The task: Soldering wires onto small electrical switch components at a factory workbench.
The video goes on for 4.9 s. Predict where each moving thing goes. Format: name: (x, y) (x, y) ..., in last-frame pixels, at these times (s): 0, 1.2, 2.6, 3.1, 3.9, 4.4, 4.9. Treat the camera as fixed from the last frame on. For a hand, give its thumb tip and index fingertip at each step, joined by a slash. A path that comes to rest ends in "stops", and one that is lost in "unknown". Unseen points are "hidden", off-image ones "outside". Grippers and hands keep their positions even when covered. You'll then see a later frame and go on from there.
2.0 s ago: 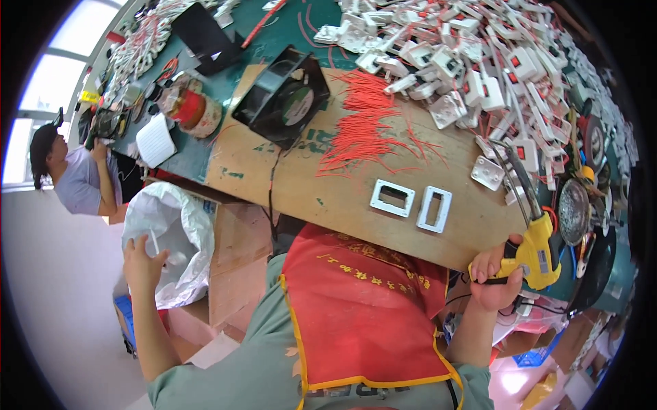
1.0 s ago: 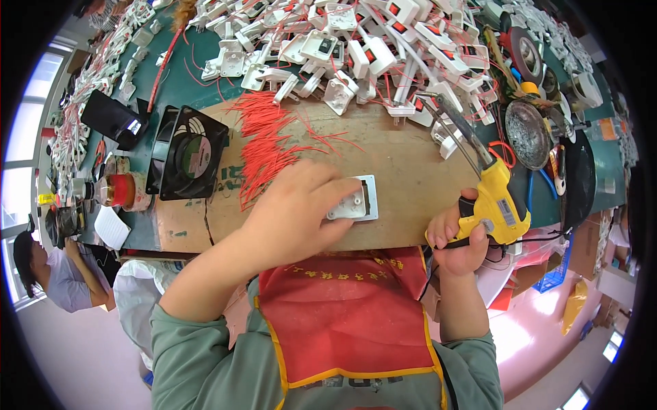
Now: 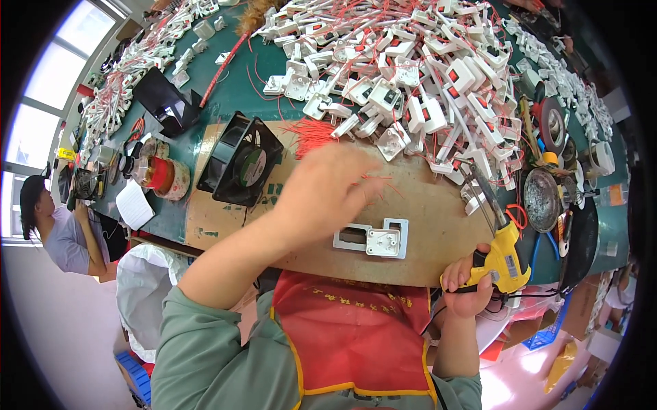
yellow soldering gun: (504, 256) (507, 266) (515, 268) (514, 267) (512, 266) (512, 271) (486, 299)
white switch housing with tube and wires: (448, 168) (467, 175) (342, 248) (352, 233) (351, 222) stops
left hand: (378, 186)/(376, 165) (453, 150)/(460, 144) (342, 257)/(346, 230) (351, 236)/(348, 217) (394, 246)/(400, 228) (397, 242)/(407, 230) (357, 258)/(387, 243)
right hand: (491, 280)/(479, 243) (492, 285)/(484, 245) (500, 286)/(493, 244) (498, 284)/(493, 243) (497, 284)/(491, 243) (495, 288)/(491, 245) (463, 328)/(464, 277)

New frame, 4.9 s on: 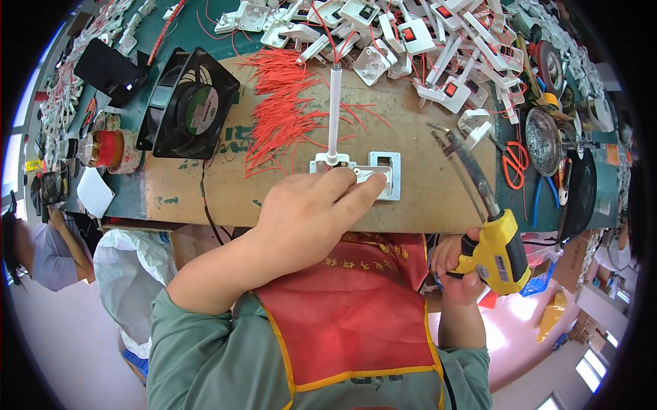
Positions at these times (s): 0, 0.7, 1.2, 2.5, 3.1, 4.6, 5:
yellow soldering gun: (498, 249) (480, 267) (481, 257) (492, 245) (491, 247) (483, 252) (483, 253)
left hand: (342, 204)/(377, 183) (358, 192)/(367, 185) (363, 187)/(367, 180) unknown
right hand: (474, 283)/(470, 222) (463, 308)/(451, 246) (469, 297)/(451, 251) (480, 286)/(462, 251) (478, 288)/(461, 255) (468, 291)/(455, 257) (469, 293)/(453, 243)

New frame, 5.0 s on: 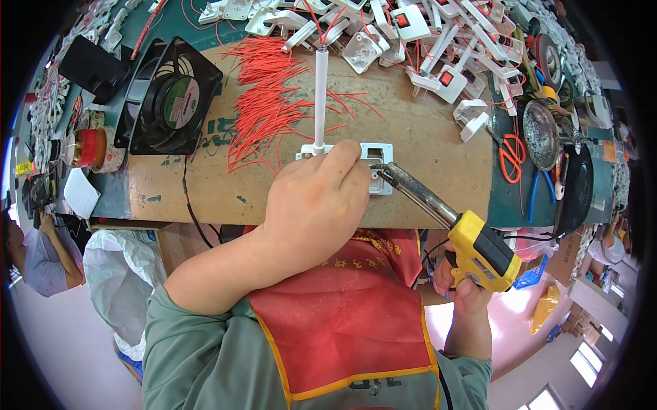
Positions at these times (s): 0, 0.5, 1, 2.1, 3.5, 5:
yellow soldering gun: (479, 249) (495, 256) (492, 257) (499, 254) (457, 262) (466, 256)
left hand: (353, 181)/(358, 174) (353, 181)/(357, 175) (352, 181)/(356, 175) (325, 185)/(328, 173) (316, 179)/(317, 171) (315, 180)/(317, 169)
right hand: (466, 291)/(449, 238) (478, 298)/(458, 239) (477, 297)/(458, 241) (484, 290)/(466, 240) (441, 305)/(425, 267) (448, 301)/(429, 237)

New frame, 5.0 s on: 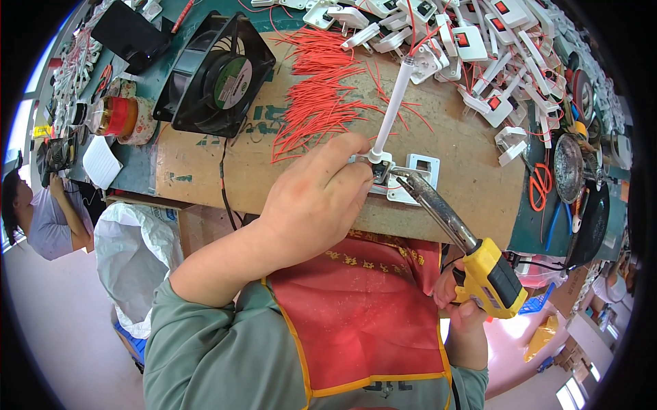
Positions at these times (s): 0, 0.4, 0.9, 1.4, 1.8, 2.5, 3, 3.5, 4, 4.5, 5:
yellow soldering gun: (490, 276) (491, 276) (491, 275) (497, 277) (499, 277) (500, 278) (486, 282) (484, 280) (479, 282) (472, 283) (470, 280)
short red wire: hidden hidden hidden hidden hidden (313, 158) (318, 157) (323, 156) (364, 167) stops
left hand: (361, 182)/(365, 172) (362, 185)/(362, 176) (360, 184)/(364, 172) (359, 182)/(358, 166) (311, 124)/(305, 118) (301, 142)/(300, 129) (324, 171)/(323, 162) (309, 158)/(308, 154) (356, 188)/(359, 184) stops
right hand: (469, 316)/(456, 253) (470, 316)/(462, 252) (470, 316)/(457, 254) (473, 314)/(466, 253) (476, 313)/(465, 254) (477, 315)/(466, 252) (463, 320)/(455, 260) (462, 322)/(452, 258) (455, 321)/(449, 263) (445, 313)/(442, 288) (442, 308)/(442, 283)

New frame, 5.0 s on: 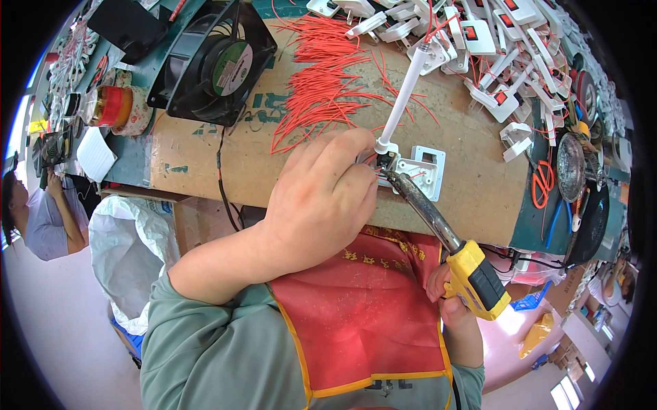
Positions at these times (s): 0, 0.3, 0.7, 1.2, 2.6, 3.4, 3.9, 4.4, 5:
yellow soldering gun: (473, 277) (480, 281) (487, 284) (501, 291) (504, 296) (499, 301) (486, 304) (485, 300) (485, 297)
short red wire: (369, 159) (368, 158) (370, 159) (370, 158) (375, 179) (387, 179) (415, 183) stops
left hand: (362, 182)/(365, 177) (363, 181)/(365, 175) (361, 182)/(366, 177) (361, 181)/(367, 176) (364, 209)/(368, 189) (390, 199)/(405, 189) (399, 184)/(401, 178) stops
right hand: (444, 305)/(444, 280) (451, 314)/(448, 273) (459, 319)/(456, 259) (474, 326)/(470, 274) (481, 334)/(480, 267) (474, 336)/(477, 269) (457, 326)/(458, 298) (454, 323)/(459, 292) (453, 322)/(456, 287)

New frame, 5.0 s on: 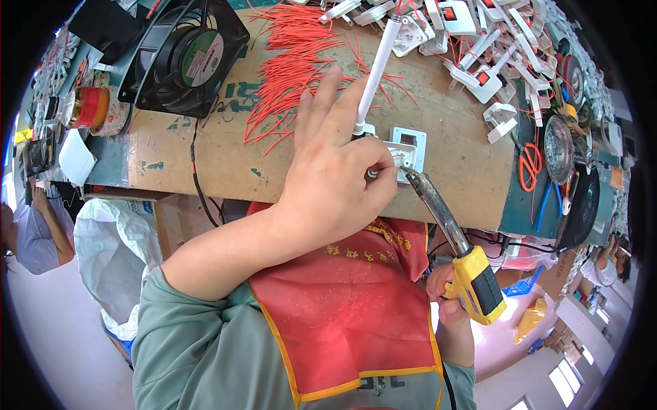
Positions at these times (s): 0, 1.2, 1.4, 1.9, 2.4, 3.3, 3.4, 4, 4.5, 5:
yellow soldering gun: (475, 282) (471, 286) (471, 285) (470, 286) (492, 294) (540, 237) (536, 233) (518, 203) (516, 202) (521, 205)
white switch housing with tube and wires: (362, 131) (362, 131) (362, 131) (362, 131) (362, 131) (362, 131) (362, 131) (358, 127) (363, 145) (68, 231)
short red wire: (396, 167) (398, 167) (398, 167) (398, 167) (401, 168) (393, 168) (393, 169) (380, 168) (384, 178) hidden
left hand: (377, 167)/(379, 163) (378, 167)/(376, 164) (377, 166)/(376, 164) (378, 167)/(376, 164) (380, 167)/(378, 164) (376, 167)/(373, 164) (376, 167)/(373, 164) (378, 174)/(378, 152) (376, 187)/(388, 155) (114, 231)/(92, 221)
right hand: (443, 309)/(444, 274) (434, 307)/(448, 279) (437, 307)/(444, 281) (438, 305)/(443, 283) (465, 323)/(472, 255) (523, 266)/(519, 209) (517, 262)/(512, 204) (501, 235)/(483, 177) (498, 234)/(486, 178) (504, 234)/(492, 180)

